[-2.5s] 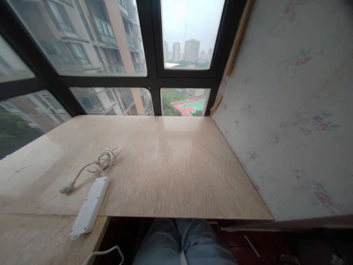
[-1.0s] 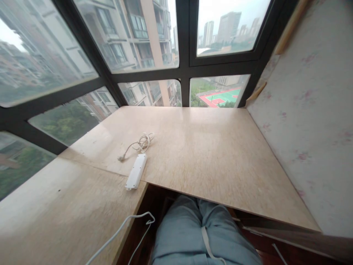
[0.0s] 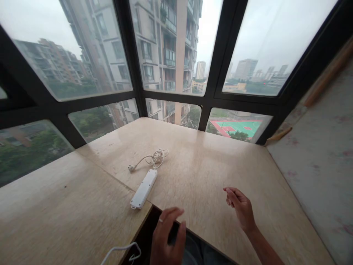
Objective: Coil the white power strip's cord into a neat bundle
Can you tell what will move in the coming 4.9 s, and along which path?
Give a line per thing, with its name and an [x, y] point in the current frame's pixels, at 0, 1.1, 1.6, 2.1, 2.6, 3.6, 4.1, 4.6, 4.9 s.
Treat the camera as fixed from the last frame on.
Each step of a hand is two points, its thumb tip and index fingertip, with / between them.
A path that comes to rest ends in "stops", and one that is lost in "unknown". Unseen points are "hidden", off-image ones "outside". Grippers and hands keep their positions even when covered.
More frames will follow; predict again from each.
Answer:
white power strip with cord: [145, 188] [178, 180] [209, 194] [202, 195] [195, 193] [185, 182] stops
right hand: [229, 189]/[225, 190] [223, 191]/[219, 193] [241, 186]/[234, 178] [251, 185]/[243, 175] [244, 186]/[238, 176] [232, 192]/[228, 190] [242, 188]/[240, 187] [239, 191]/[236, 191] [241, 192]/[236, 192]

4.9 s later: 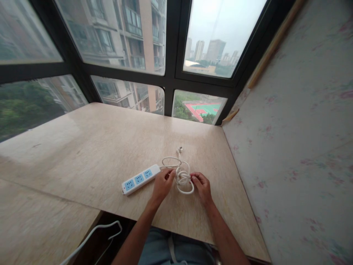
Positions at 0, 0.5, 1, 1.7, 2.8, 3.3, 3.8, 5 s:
white power strip with cord: [141, 179] [140, 180] [144, 178] [150, 170] [150, 171] [149, 172] [150, 173] [151, 175]
left hand: [175, 170]/[176, 171] [176, 177]/[175, 170] [176, 179]/[183, 176] [189, 173]/[186, 179] [184, 173]/[176, 180] [183, 176]/[187, 172] [166, 170]/[168, 174] [176, 211]/[179, 194]
right hand: [193, 176]/[190, 176] [186, 186]/[182, 188] [197, 176]/[193, 176] [192, 177]/[190, 177] [195, 176]/[195, 176] [196, 177]/[195, 181] [200, 173]/[199, 177] [179, 207]/[189, 180]

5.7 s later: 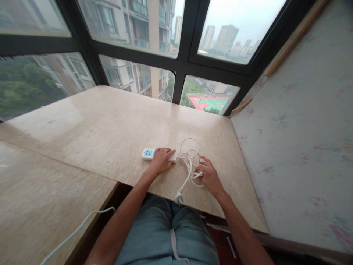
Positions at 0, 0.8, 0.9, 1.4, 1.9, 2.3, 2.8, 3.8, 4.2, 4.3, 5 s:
white power strip with cord: [159, 155] [123, 153] [120, 151] [109, 144] [110, 145] [112, 144] [109, 143] [108, 143] [108, 142] [107, 142] [105, 143]
left hand: [175, 162]/[176, 151] [141, 154]/[144, 147] [136, 153]/[140, 145] [127, 152]/[127, 142] [188, 162]/[187, 155] [184, 157]/[184, 157] [174, 149]/[176, 149] [182, 163]/[186, 157] [182, 161]/[184, 162] [183, 162]/[185, 161] [184, 165]/[185, 161]
right hand: [197, 172]/[194, 172] [227, 157]/[223, 157] [225, 157]/[222, 157] [214, 160]/[214, 159] [215, 163]/[217, 154] [215, 170]/[216, 170] [219, 173]/[218, 174] [223, 170]/[224, 166] [219, 170]/[224, 161] [217, 167]/[223, 158] [206, 145]/[207, 148]

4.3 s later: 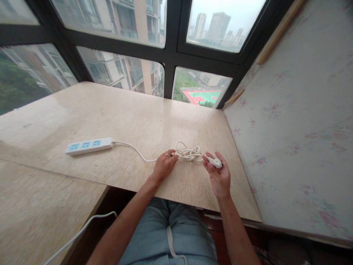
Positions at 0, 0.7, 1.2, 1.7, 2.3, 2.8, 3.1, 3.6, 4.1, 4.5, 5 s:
white power strip with cord: [89, 146] [87, 146] [87, 146] [86, 146] [88, 145] [89, 145] [90, 144] [90, 143] [96, 141] stops
left hand: [176, 159]/[178, 158] [177, 162]/[179, 158] [177, 161]/[178, 159] [176, 160]/[177, 159] [177, 160]/[180, 160] [179, 158]/[182, 154] [181, 157]/[182, 154] [181, 156]/[181, 156] [183, 153]/[183, 154] [176, 151]/[176, 152] [184, 160]/[185, 156]
right hand: [210, 163]/[216, 153] [198, 141]/[200, 143] [199, 148]/[200, 146] [201, 161]/[207, 153] [201, 158]/[212, 148] [197, 149]/[196, 146] [197, 143]/[193, 140] [202, 147]/[199, 143] [189, 155]/[188, 150] [190, 153]/[189, 148] [190, 152]/[189, 151]

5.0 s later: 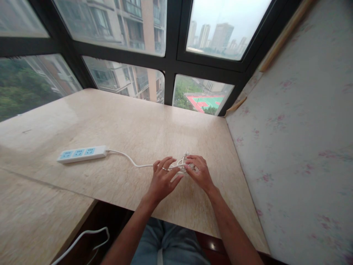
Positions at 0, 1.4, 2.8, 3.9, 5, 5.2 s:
left hand: [179, 174]/[180, 170] [177, 176]/[178, 176] [143, 166]/[144, 162] [160, 172]/[151, 161] [156, 162]/[155, 168] [154, 160]/[152, 168]
right hand: [186, 165]/[185, 163] [181, 169]/[179, 169] [185, 167]/[181, 165] [188, 164]/[196, 152] [174, 186]/[163, 180] [185, 179]/[180, 183]

